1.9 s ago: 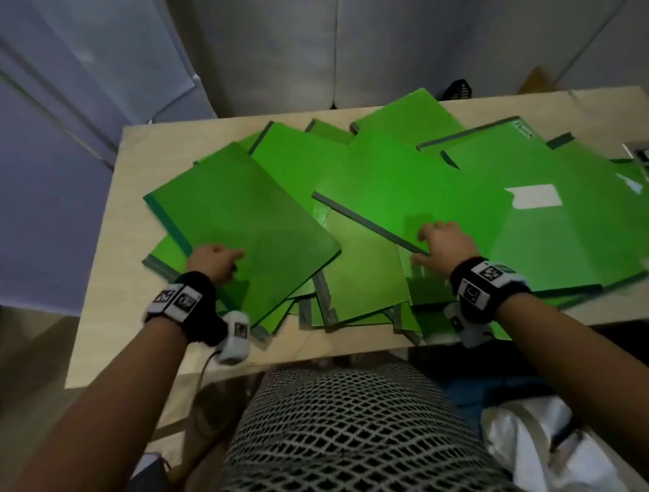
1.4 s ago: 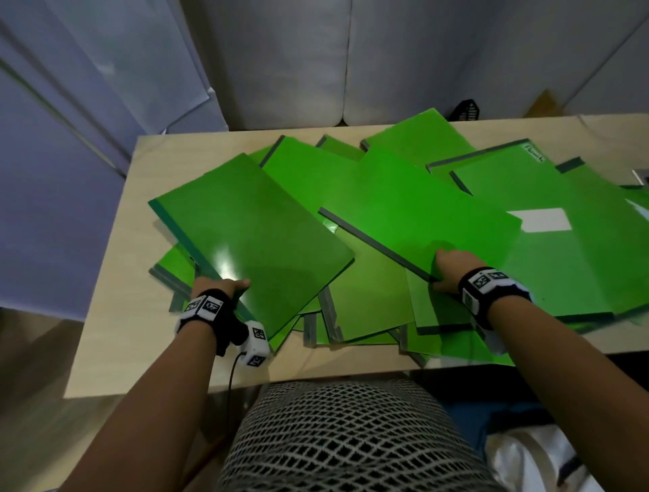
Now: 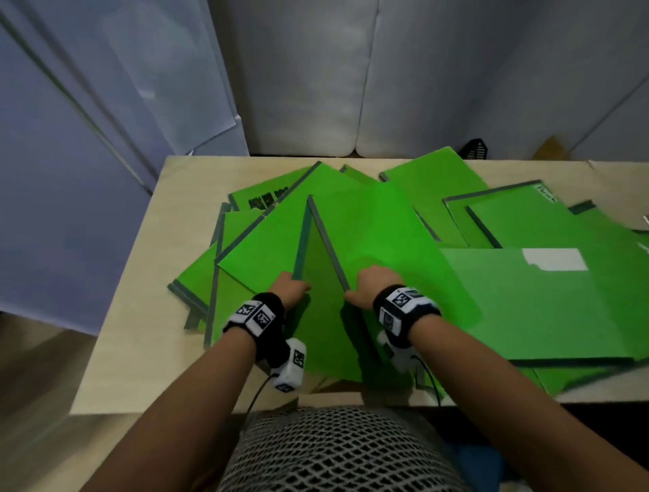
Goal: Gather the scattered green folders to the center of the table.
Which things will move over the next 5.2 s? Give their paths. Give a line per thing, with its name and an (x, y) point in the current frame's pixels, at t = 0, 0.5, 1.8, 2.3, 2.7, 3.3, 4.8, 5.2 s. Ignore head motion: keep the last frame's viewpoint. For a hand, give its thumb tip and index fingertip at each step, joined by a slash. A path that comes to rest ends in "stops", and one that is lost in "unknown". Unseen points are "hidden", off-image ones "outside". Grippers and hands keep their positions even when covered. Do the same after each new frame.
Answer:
bright green folder with grey spine: (393, 262) (380, 269) hidden hidden hidden hidden hidden hidden
glossy green folder with grey spine: (284, 238) (288, 231) (336, 264) (325, 266) (324, 269) (326, 268) (354, 275) (351, 281)
pale green folder with blank white label: (527, 302) (523, 299) (518, 306) (517, 310) (516, 310) (521, 299) (424, 291) (424, 291)
green folder labelled Permits: (537, 225) (537, 225) (537, 225) (537, 225) (537, 225) (537, 225) (541, 248) (442, 289)
left hand: (306, 285)/(300, 285) (266, 256)/(235, 236) (304, 280)/(282, 259) (292, 283)/(284, 265) (293, 284)/(281, 265) (296, 285)/(281, 271) (331, 283)/(304, 274) (332, 285)/(304, 279)
right hand: (346, 292)/(367, 294) (416, 310)/(464, 279) (432, 363)/(459, 296) (478, 348)/(452, 306) (476, 346)/(452, 303) (469, 320)/(463, 284) (525, 295)/(528, 285) (420, 286)/(442, 297)

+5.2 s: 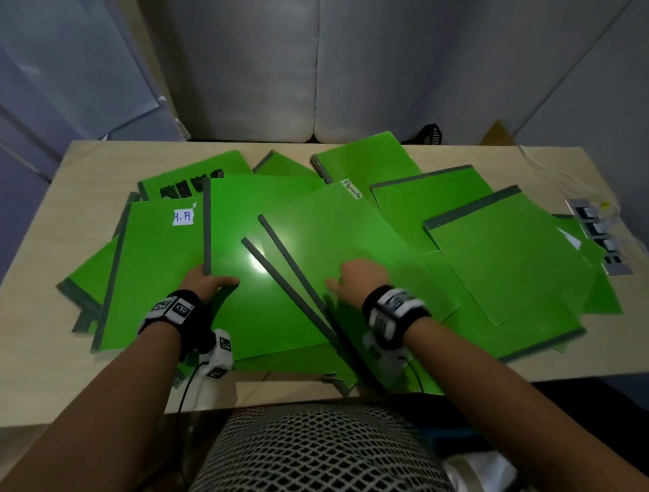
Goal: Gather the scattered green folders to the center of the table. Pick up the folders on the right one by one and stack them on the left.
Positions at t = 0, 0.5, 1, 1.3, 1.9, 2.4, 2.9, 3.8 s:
glossy green folder with grey spine: (259, 274) (256, 271) (247, 269) (218, 223) hidden hidden hidden hidden
pale green folder with blank white label: (279, 262) (263, 256) (314, 332) hidden hidden hidden hidden hidden
green folder labelled Permits: (357, 279) (337, 285) (339, 244) (291, 266) (308, 231) (321, 268) (323, 269) (321, 262)
olive green folder with grey spine: (509, 254) (509, 254) (509, 254) (509, 254) (524, 259) (529, 273) (466, 289) (461, 299)
left hand: (239, 279)/(215, 274) (239, 283)/(213, 273) (232, 270)/(227, 271) (256, 284)/(240, 283) (261, 254)/(246, 233) (282, 277)/(271, 259) (283, 279)/(270, 264) (286, 269)/(263, 252)
right hand: (330, 277)/(351, 288) (369, 292)/(410, 261) (376, 242)/(402, 227) (327, 279)/(353, 259) (448, 273)/(486, 260) (447, 264)/(450, 242) (403, 271)/(403, 219) (400, 270)/(399, 233)

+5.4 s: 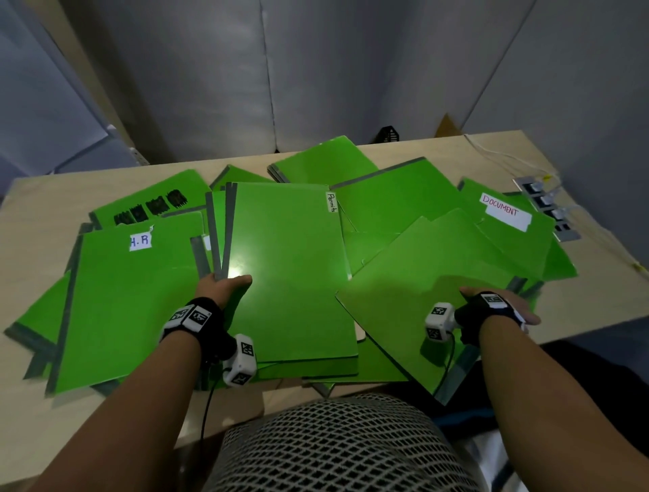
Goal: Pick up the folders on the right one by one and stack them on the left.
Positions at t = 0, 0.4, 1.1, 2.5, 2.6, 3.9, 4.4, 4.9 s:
green folder labelled Permits: (286, 269) (289, 270) (268, 275) (286, 201) (286, 200) (283, 190) (283, 186) (277, 183)
olive green folder with grey spine: hidden (437, 230) (344, 250) (291, 287) (293, 286) (290, 277) (287, 273) (275, 269)
plain green folder with grey spine: hidden (473, 144) (414, 267) (304, 373) (305, 373) (310, 359) (307, 357) (297, 355)
scuffed green folder with grey spine: (377, 363) (377, 363) (377, 363) (377, 363) (389, 299) (395, 213) (393, 205) (391, 198)
plain green folder with grey spine: (393, 208) (393, 208) (393, 208) (393, 208) (393, 208) (406, 166) (408, 155) (411, 145)
left hand: (251, 275)/(233, 278) (252, 279)/(231, 282) (228, 251)/(225, 272) (251, 284)/(221, 286) (253, 283)/(220, 285) (249, 276)/(220, 272) (243, 273)/(218, 270) (233, 269)/(212, 261)

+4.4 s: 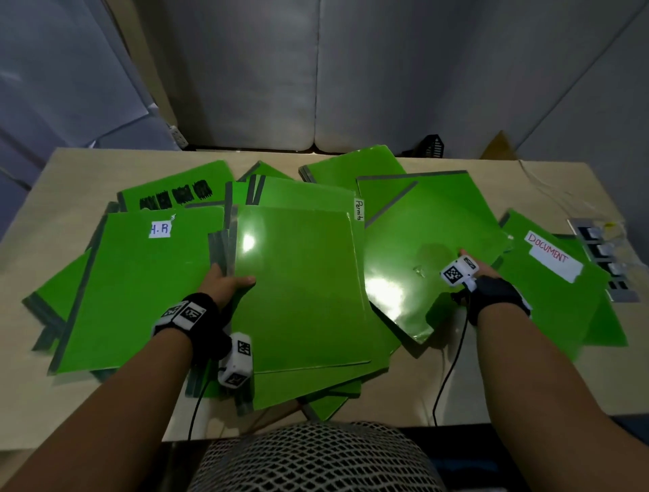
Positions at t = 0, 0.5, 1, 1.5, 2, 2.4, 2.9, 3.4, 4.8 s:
green folder labelled Permits: (309, 195) (304, 190) (301, 196) (273, 199) (302, 202) (302, 202) (301, 204) (302, 203) (297, 203)
olive green folder with grey spine: (299, 286) (288, 280) (288, 286) (256, 301) hidden hidden hidden hidden hidden
scuffed green folder with grey spine: (425, 254) (423, 245) (462, 136) (345, 281) (296, 305) (298, 303) (300, 302) (301, 302) (300, 310)
plain green folder with grey spine: (453, 193) (457, 180) (480, 14) (267, 252) hidden hidden hidden hidden hidden
green folder labelled DOCUMENT: (542, 284) (542, 284) (542, 284) (542, 284) (542, 284) (535, 292) (544, 288) (539, 285) (412, 245)
plain green folder with grey spine: (606, 329) (606, 329) (606, 329) (606, 329) (606, 329) (606, 329) (606, 329) (607, 313) (372, 258)
left hand: (254, 280)/(230, 271) (245, 274)/(225, 261) (243, 278)/(223, 263) (243, 263)/(231, 275) (259, 295)/(227, 286) stops

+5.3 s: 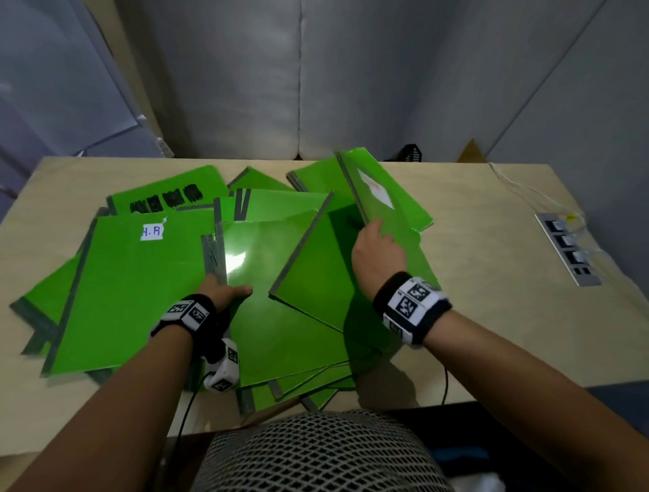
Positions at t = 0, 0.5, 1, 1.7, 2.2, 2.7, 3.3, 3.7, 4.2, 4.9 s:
green folder labelled Permits: (282, 204) (283, 204) (277, 204) (293, 201) (290, 198) (301, 191) (303, 189) (313, 192) stops
green folder labelled DOCUMENT: (390, 228) (375, 263) (343, 258) (281, 293) (286, 286) (262, 261) (263, 263) (273, 263) stops
plain green folder with grey spine: (330, 269) (306, 272) (318, 311) hidden hidden hidden hidden hidden hidden hidden
plain green folder with grey spine: (365, 183) (365, 183) (365, 183) (365, 183) (366, 187) (399, 228) (416, 223) (429, 277) (434, 245) (389, 215)
plain green folder with grey spine: hidden hidden hidden hidden (336, 155) (336, 155) (366, 171) (373, 201) (373, 201) (386, 283)
left hand: (250, 291)/(216, 284) (253, 290)/(218, 283) (252, 290)/(216, 282) (267, 286)/(222, 291) (256, 281)/(223, 292) (240, 253)/(201, 265) (235, 262)/(205, 274) (248, 258)/(210, 270) (247, 263)/(207, 275) (245, 264)/(208, 275)
right hand: (367, 252)/(370, 225) (386, 251)/(429, 253) (367, 267)/(413, 271) (323, 279)/(348, 264) (350, 259)/(360, 242) (388, 256)/(397, 250) (353, 254)/(352, 243) (404, 261)/(427, 239) (441, 236)/(508, 233) (403, 246)/(449, 242)

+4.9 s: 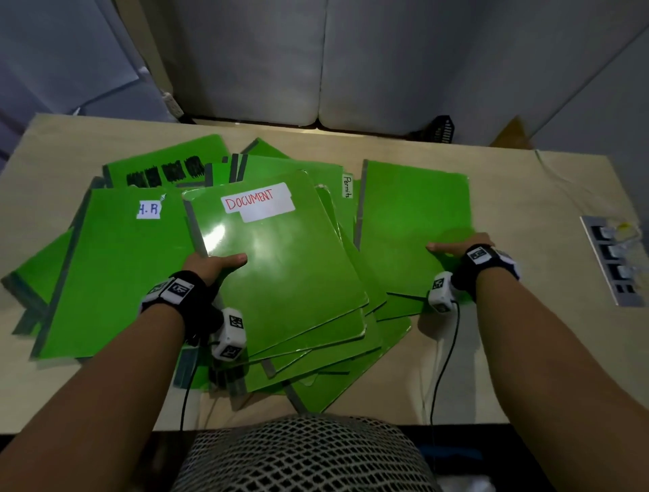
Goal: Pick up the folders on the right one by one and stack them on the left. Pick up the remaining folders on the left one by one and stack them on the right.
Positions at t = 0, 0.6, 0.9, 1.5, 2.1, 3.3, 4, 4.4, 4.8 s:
green folder labelled Permits: (322, 175) (320, 177) (281, 176) (297, 174) (320, 156) hidden hidden hidden hidden
green folder labelled DOCUMENT: (276, 259) (278, 262) (279, 271) (242, 284) hidden hidden hidden hidden hidden
plain green folder with grey spine: (414, 228) (454, 140) (406, 174) (314, 267) (275, 269) (299, 264) (250, 266) (238, 274) (224, 280)
plain green folder with grey spine: (401, 304) (449, 277) (391, 308) (311, 354) hidden hidden hidden hidden hidden
green folder labelled H.R: (117, 269) (117, 269) (117, 269) (117, 269) (117, 269) (117, 269) (68, 226) (68, 228) (66, 192)
green folder labelled IT: hidden hidden hidden hidden hidden (246, 267) (164, 276) (164, 277) (151, 264)
left hand: (246, 255)/(207, 262) (252, 256)/(214, 264) (255, 262)/(217, 267) (256, 256)/(226, 262) (264, 284)/(240, 244) (229, 272)/(220, 279) (122, 256)/(109, 259) (116, 260)/(33, 249) (107, 237)/(85, 214)
right hand: (423, 246)/(476, 244) (471, 146)/(506, 137) (426, 175)/(458, 169) (360, 254)/(408, 245) (346, 252)/(385, 250) (359, 247)/(402, 257) (332, 255)/(374, 262) (328, 264)/(366, 277) (319, 275)/(347, 299)

